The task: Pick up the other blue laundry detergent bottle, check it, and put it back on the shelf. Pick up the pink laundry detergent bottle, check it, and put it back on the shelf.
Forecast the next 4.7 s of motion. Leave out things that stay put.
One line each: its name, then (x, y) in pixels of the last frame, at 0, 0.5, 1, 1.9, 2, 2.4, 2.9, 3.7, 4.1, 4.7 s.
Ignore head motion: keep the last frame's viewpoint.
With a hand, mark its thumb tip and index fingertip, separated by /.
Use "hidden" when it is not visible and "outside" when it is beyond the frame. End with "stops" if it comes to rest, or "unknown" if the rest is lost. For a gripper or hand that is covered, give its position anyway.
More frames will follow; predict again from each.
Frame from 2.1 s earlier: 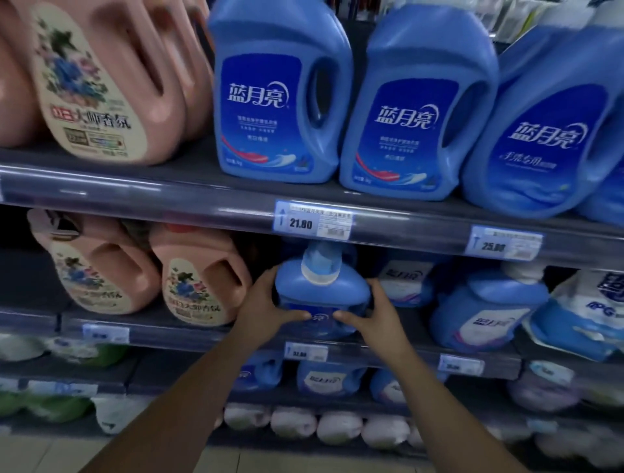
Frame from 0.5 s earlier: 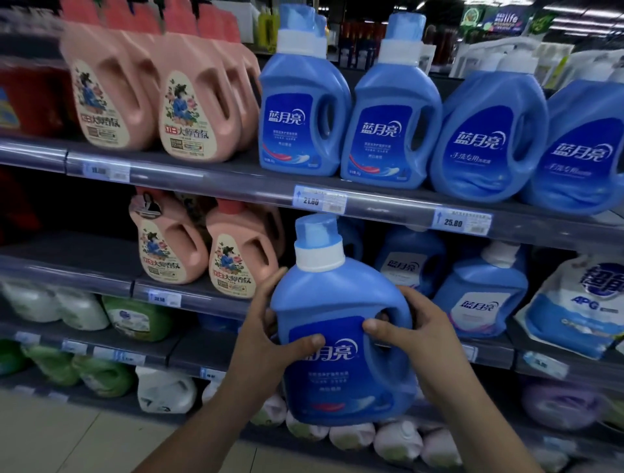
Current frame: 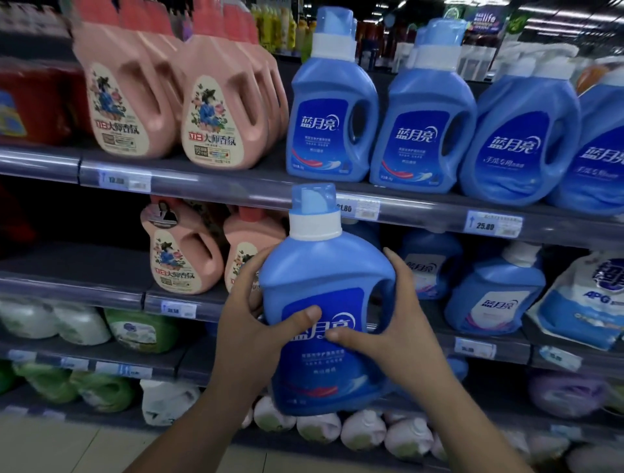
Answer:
blue laundry detergent bottle: (327, 317) (306, 292) (305, 271) (362, 332) (367, 314) (364, 275) stops
pink laundry detergent bottle: (251, 244) (251, 244) (251, 244) (251, 244) (251, 244) (251, 244) (251, 244) (251, 252) (247, 254) (224, 266)
left hand: (318, 308)/(281, 252) (268, 299)/(267, 239) (272, 278)/(268, 227) (349, 325)/(335, 292) (352, 307)/(341, 280) (350, 275)/(335, 253) (340, 280)/(329, 258) (249, 274)/(240, 249) (245, 279)/(234, 242) (227, 299)/(230, 257)
right hand: (330, 341)/(377, 246) (317, 288)/(348, 229) (299, 292)/(363, 218) (402, 312)/(407, 288) (405, 296)/(408, 274) (398, 269)/(399, 250) (401, 274)/(404, 259) (270, 260)/(276, 255) (271, 269)/(279, 263) (259, 280)/(274, 270)

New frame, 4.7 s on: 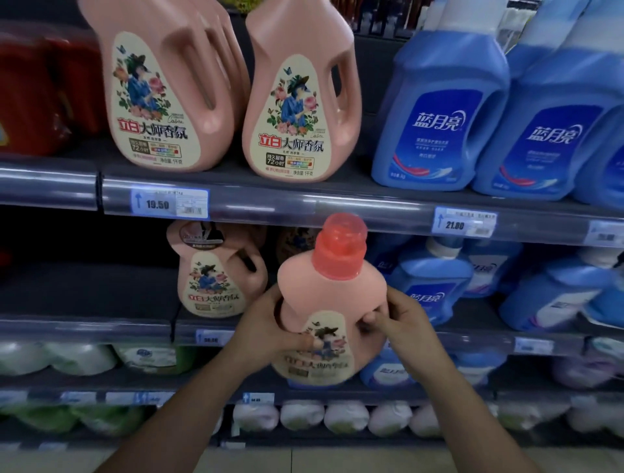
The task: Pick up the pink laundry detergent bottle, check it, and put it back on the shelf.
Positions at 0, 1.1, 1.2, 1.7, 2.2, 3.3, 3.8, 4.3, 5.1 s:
pink laundry detergent bottle: (330, 312) outside outside outside outside (262, 380) (304, 353) (320, 278) (320, 263)
left hand: (320, 344)/(307, 287) outside/(392, 436) outside/(416, 458) outside/(330, 398) (311, 451)/(285, 337) (263, 399)/(225, 282) (304, 368)/(272, 296) (315, 289)/(293, 248) (232, 298)/(226, 284)
right hand: (356, 317)/(360, 298) (564, 398)/(532, 394) (537, 381)/(517, 371) (468, 364)/(460, 313) (467, 401)/(472, 303) (328, 328)/(349, 295) (338, 314)/(339, 296) (341, 254)/(348, 233) (264, 287)/(267, 266)

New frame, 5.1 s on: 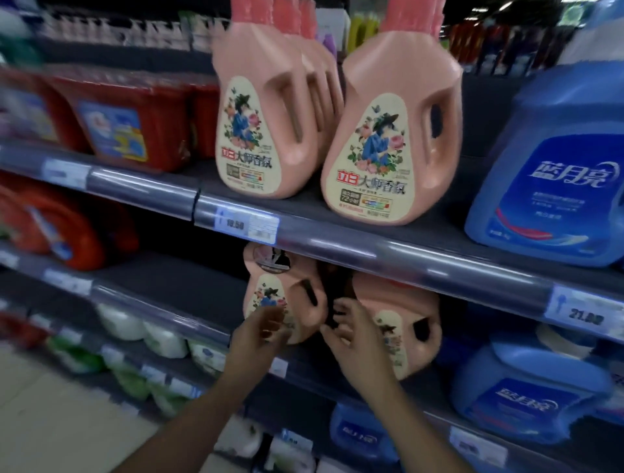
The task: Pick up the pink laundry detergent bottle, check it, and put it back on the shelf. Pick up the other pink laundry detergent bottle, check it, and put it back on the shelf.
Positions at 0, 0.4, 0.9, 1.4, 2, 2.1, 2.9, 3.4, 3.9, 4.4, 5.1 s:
pink laundry detergent bottle with round portrait tag: (283, 291) (281, 296) (278, 299) (235, 347) (218, 422) (236, 407) (239, 377) (247, 373) (277, 305) (298, 289) (294, 303)
left hand: (288, 329)/(285, 313) (271, 295)/(265, 258) (257, 311)/(257, 264) (195, 384)/(191, 305) (149, 449)/(186, 342) (155, 453)/(184, 337) (173, 399)/(191, 332) (199, 412)/(198, 333) (245, 326)/(240, 272) (267, 308)/(264, 270) (105, 334)/(104, 328)
right hand: (320, 328)/(327, 306) (281, 295)/(307, 274) (280, 315)/(303, 286) (205, 395)/(267, 337) (207, 444)/(262, 363) (223, 421)/(290, 349) (291, 358)/(286, 317) (251, 365)/(283, 324) (278, 297)/(297, 284) (290, 285)/(318, 267) (170, 337)/(173, 333)

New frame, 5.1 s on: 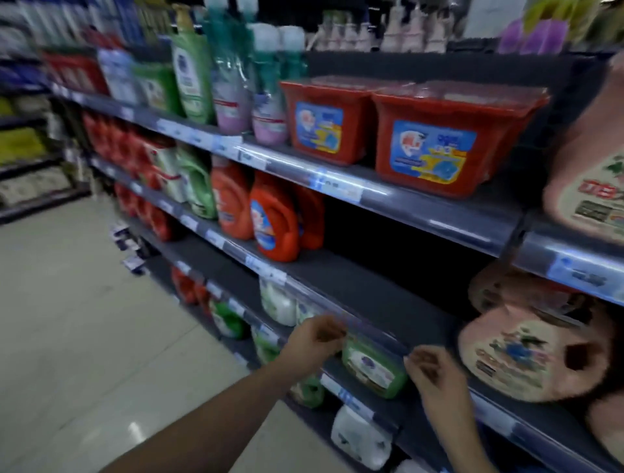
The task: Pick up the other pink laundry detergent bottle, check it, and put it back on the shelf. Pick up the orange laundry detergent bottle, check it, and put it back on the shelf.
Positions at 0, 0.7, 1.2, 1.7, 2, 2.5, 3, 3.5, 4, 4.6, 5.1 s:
orange detergent bottle with blue label and orange cap: (274, 218) (274, 218) (281, 225) (269, 226) (239, 233) (207, 248) (190, 241) (205, 228) (193, 235) (203, 235) (233, 226)
left hand: (341, 342)/(341, 336) (250, 230)/(248, 218) (263, 237)/(262, 217) (246, 238)/(258, 208) (213, 246)/(229, 220) (180, 255)/(206, 241) (164, 237)/(203, 240) (170, 229)/(187, 197) (171, 232)/(190, 213) (174, 248)/(197, 223) (214, 243)/(227, 216)
right hand: (404, 362)/(410, 359) (289, 233)/(307, 225) (278, 229)/(282, 222) (278, 243)/(276, 232) (247, 245)/(252, 230) (210, 238)/(230, 234) (192, 226)/(208, 212) (239, 222)/(239, 212) (175, 251)/(221, 213) (192, 260)/(232, 224) (231, 251)/(250, 213)

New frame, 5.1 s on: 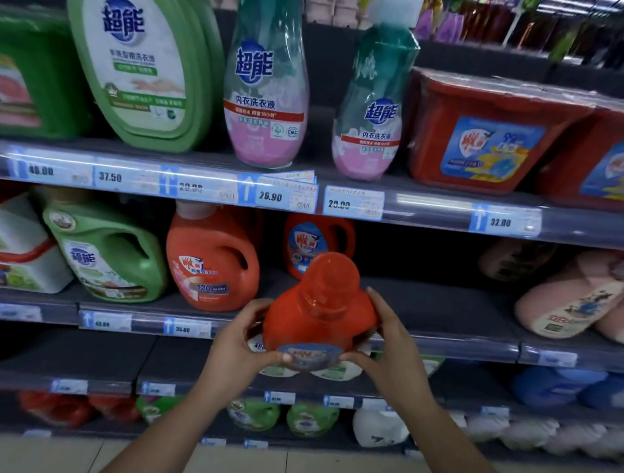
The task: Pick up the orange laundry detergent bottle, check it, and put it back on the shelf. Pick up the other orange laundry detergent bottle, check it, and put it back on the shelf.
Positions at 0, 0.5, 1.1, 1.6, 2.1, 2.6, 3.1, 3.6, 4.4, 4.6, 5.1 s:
orange detergent bottle with blue label and orange cap: (319, 317) (327, 277) (326, 268) stops
orange detergent bottle with clear cap: (213, 259) (213, 259) (213, 259) (213, 259) (203, 264) (180, 292) (163, 331) (177, 384) (227, 372) (220, 360) (185, 306)
left hand: (296, 357)/(281, 302) (304, 307)/(292, 262) (302, 290)/(283, 254) (194, 286)/(163, 257) (191, 288)/(166, 258) (156, 319)/(146, 267) (137, 370)/(129, 309) (146, 418)/(129, 335) (207, 435)/(186, 347) (207, 434)/(168, 343) (178, 362)/(145, 293)
right hand: (335, 355)/(367, 290) (342, 299)/(366, 248) (341, 283)/(361, 249) (220, 275)/(253, 236) (211, 280)/(234, 256) (212, 315)/(207, 281) (205, 329)/(227, 300) (234, 375)/(245, 323) (261, 390)/(272, 327) (267, 347)/(266, 302) (179, 340)/(223, 270)

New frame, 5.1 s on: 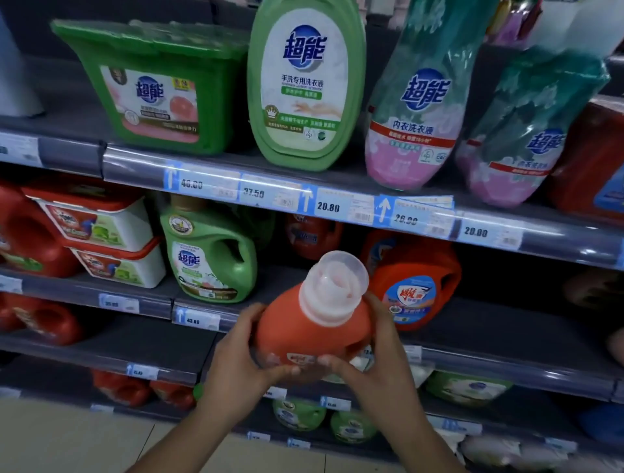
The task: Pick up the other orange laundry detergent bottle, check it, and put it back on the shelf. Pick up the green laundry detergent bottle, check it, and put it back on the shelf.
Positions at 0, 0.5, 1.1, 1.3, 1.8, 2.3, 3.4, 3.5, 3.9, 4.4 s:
orange detergent bottle with clear cap: (315, 324) (318, 279) (316, 270) (317, 269) stops
green laundry detergent bottle with gold cap: (209, 251) (209, 251) (209, 251) (209, 251) (209, 252) (194, 264) (100, 349) (90, 339) (71, 331) (70, 350)
left hand: (305, 377)/(272, 306) (306, 312)/(284, 261) (304, 285)/(287, 245) (276, 302)/(271, 260) (198, 266)/(165, 229) (190, 293)/(164, 249) (38, 400)/(43, 300) (22, 387)/(38, 291) (12, 372)/(27, 293) (53, 390)/(61, 317)
right hand: (318, 359)/(358, 293) (317, 298)/(349, 255) (323, 272)/(353, 243) (329, 278)/(353, 259) (223, 263)/(251, 232) (227, 281)/(232, 262) (180, 330)/(182, 310) (168, 317)/(170, 301) (129, 306)/(152, 295) (55, 394)/(107, 334)

